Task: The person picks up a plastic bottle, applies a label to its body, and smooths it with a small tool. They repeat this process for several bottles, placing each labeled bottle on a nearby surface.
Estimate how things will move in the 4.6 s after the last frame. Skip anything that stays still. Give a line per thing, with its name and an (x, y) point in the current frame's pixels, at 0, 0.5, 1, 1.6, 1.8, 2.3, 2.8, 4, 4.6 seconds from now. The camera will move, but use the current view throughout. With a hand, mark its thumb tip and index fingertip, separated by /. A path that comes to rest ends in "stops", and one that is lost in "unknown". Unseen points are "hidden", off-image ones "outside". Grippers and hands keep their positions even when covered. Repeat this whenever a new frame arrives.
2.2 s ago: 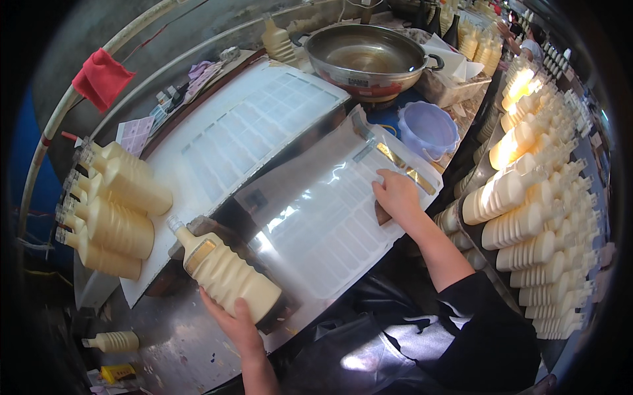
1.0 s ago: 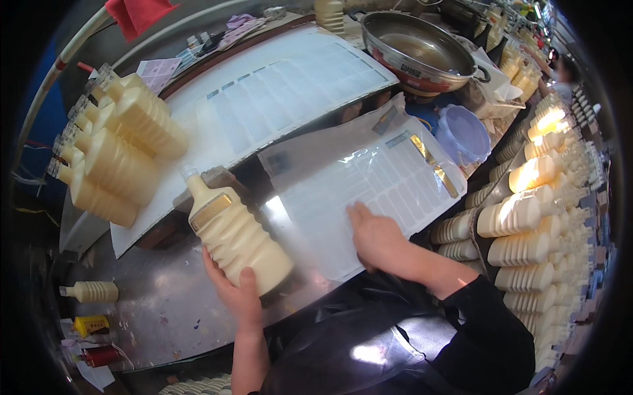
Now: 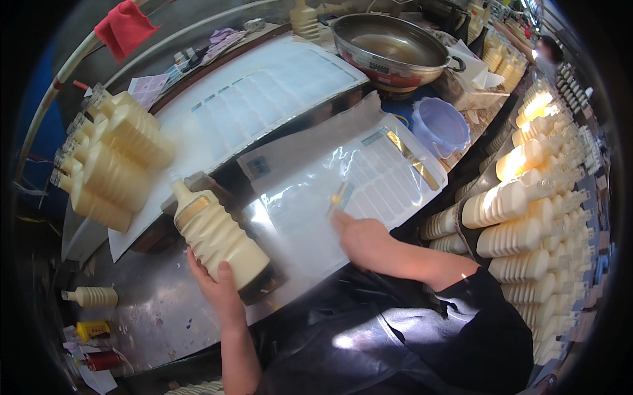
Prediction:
small flat brown scraper: (375, 207) (372, 239) (367, 277) (337, 279) (326, 279) (299, 279) stops
wide gray-green label with gold emblem: (340, 197) (347, 229) (332, 247) (242, 266) (243, 267) stops
left hand: (220, 262)/(190, 247) (222, 265)/(192, 249) (240, 283)/(215, 266) (226, 270)/(211, 258) (228, 271)/(213, 259) (226, 277)/(211, 263) stops
right hand: (349, 233)/(339, 213) (365, 251)/(354, 227) (339, 250)/(340, 246) (262, 288)/(242, 270) (272, 279)/(257, 266) (255, 258)/(258, 239) (255, 257)/(257, 239) (262, 251)/(256, 238) (263, 252)/(258, 238)

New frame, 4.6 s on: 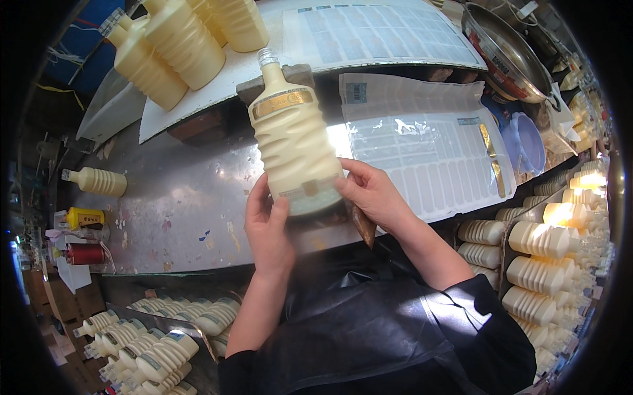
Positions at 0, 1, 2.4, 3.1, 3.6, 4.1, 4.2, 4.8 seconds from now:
cream ribbed bottle with gold band: (295, 142) (310, 138) (292, 145) (293, 144) (294, 140) (302, 141) (301, 140) (295, 143)
small flat brown scraper: (364, 225) (387, 208) (362, 228) (360, 230) (326, 188) (301, 209) (310, 207) (354, 201)
wide gray-green label with gold emblem: (311, 194) (339, 183) (300, 196) (301, 196) (308, 192) (316, 187) (315, 190) (308, 192)
left hand: (284, 198)/(267, 174) (321, 210)/(284, 181) (271, 204)/(264, 182) (276, 200)/(267, 181) (298, 203)/(264, 171) (284, 196)/(272, 171) (273, 194)/(271, 170) (298, 198)/(266, 171)
right hand: (334, 182)/(328, 165) (368, 156)/(342, 169) (335, 182)/(329, 167) (330, 187)/(333, 166) (335, 182)/(331, 160) (320, 230)/(309, 218) (322, 229)/(315, 220) (361, 189)/(363, 173)

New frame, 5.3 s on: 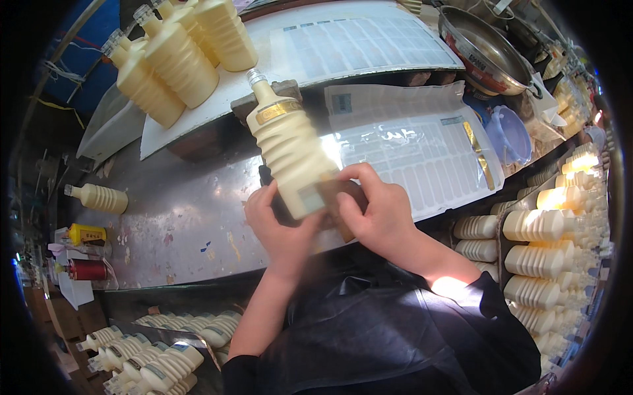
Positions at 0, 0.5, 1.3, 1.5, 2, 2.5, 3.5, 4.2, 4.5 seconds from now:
cream ribbed bottle with gold band: (292, 154) (293, 151) (292, 154) (290, 153) (290, 154) (287, 155) (294, 149) (271, 151) (287, 148)
small flat brown scraper: (342, 205) (333, 198) (343, 198) (352, 192) (350, 195) (351, 186) (316, 197) (368, 174) (380, 189)
wide gray-green label with gold emblem: (314, 197) (319, 192) (314, 198) (311, 196) (310, 197) (304, 198) (334, 176) hidden hidden
left hand: (317, 208)/(277, 182) (328, 204)/(283, 180) (308, 200)/(272, 183) (276, 194)/(263, 182) (277, 195)/(263, 182) (271, 197)/(263, 180) (314, 209)/(278, 182) (289, 208)/(261, 180) (300, 207)/(284, 175)
right hand: (344, 196)/(344, 177) (335, 198)/(333, 181) (346, 191)/(347, 173) (356, 178)/(357, 165) (352, 182)/(352, 169) (355, 176)/(353, 160) (317, 209)/(316, 200) (366, 151)/(357, 158) (366, 150)/(366, 166)

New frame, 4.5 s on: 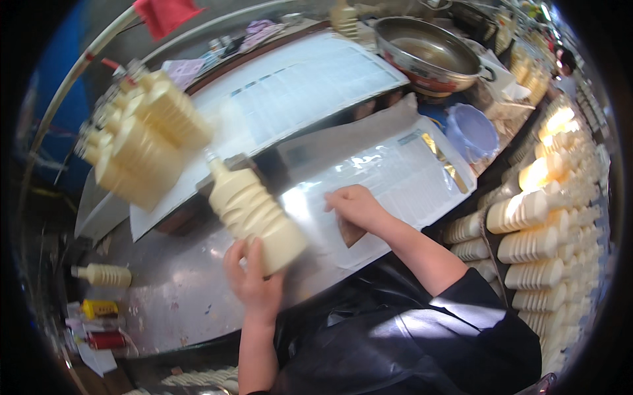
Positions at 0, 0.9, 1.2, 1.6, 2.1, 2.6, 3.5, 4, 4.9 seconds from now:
small flat brown scraper: (350, 228) (396, 228) (411, 276) (393, 255) (359, 219) (279, 194) (291, 217) (292, 216) (299, 216)
narrow gray-green label strip: (408, 138) (375, 197) (382, 217) (388, 229) (311, 203) (216, 194) (230, 198) stops
left hand: (279, 263)/(255, 241) (279, 269)/(239, 246) (272, 266)/(233, 242) (255, 263)/(222, 238) (256, 239)/(221, 221) (208, 207)/(217, 198) (215, 209)/(217, 200) (217, 211)/(219, 199) (222, 203)/(222, 197)
right hand: (328, 196)/(333, 210) (390, 202)/(383, 189) (398, 247)/(396, 222) (404, 247)/(397, 236) (318, 203)/(319, 204) (268, 183)/(243, 191) (247, 187)/(258, 180) (250, 186)/(259, 179) (256, 187)/(261, 180)

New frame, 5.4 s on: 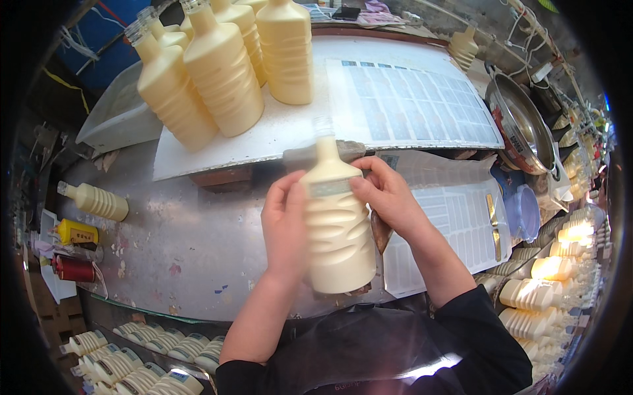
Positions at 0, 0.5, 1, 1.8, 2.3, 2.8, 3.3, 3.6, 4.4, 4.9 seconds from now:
small flat brown scraper: (381, 230) (393, 230) (381, 244) (368, 231) (369, 231) (377, 226) (380, 241) (382, 229) (372, 231) (373, 226)
narrow gray-green label strip: (330, 188) (338, 188) (325, 191) (318, 191) (321, 190) (319, 191) (328, 188) stops
left hand: (300, 184)/(302, 176) (316, 211)/(299, 183) (302, 210)/(289, 181) (287, 189)/(287, 179) (291, 189)/(288, 179) (288, 192)/(282, 177) (328, 220)/(302, 186) (307, 200)/(292, 180) (293, 182)/(298, 176) (284, 179)/(297, 176)
right hand: (353, 179)/(351, 172) (371, 187)/(354, 172) (363, 188)/(351, 168) (341, 179)/(343, 173) (345, 177)/(345, 174) (357, 175)/(345, 172) (365, 189)/(353, 178) (362, 176)/(355, 171) (349, 175)/(349, 175) (357, 169)/(354, 168)

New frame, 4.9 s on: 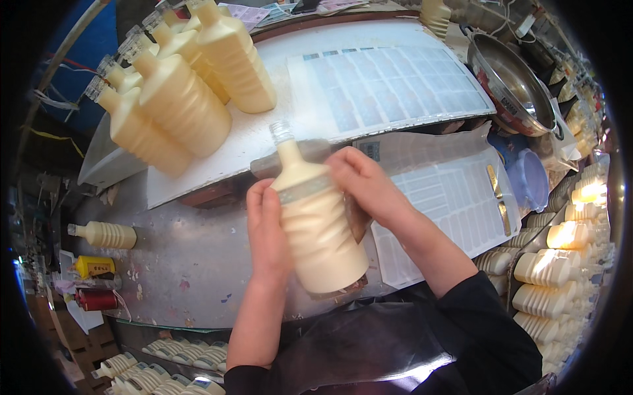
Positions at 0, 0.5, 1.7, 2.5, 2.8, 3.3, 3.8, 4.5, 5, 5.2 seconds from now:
small flat brown scraper: (358, 221) (350, 168) (304, 157) (338, 146) (323, 137) (311, 150) (299, 145) (310, 147) (386, 195) (379, 218)
narrow gray-green label strip: (305, 190) (308, 188) (300, 192) (316, 188) (300, 193) (298, 193) (292, 195) (298, 189) (290, 191) (289, 188)
left hand: (259, 189)/(274, 183) (266, 191)/(274, 184) (250, 197)/(281, 180) (285, 191)/(283, 181) (275, 195)/(268, 180) (278, 194)/(274, 180) (261, 194)/(283, 177) (270, 190)/(281, 180) (263, 205)/(271, 192) (259, 222)/(264, 208)
right hand: (331, 166)/(330, 164) (351, 172)/(350, 154) (313, 155)/(308, 122) (343, 151)/(341, 120) (332, 143)/(331, 109) (327, 151)/(323, 118) (308, 154)/(306, 122) (320, 155)/(318, 125) (381, 172)/(374, 155) (372, 182)/(363, 171)

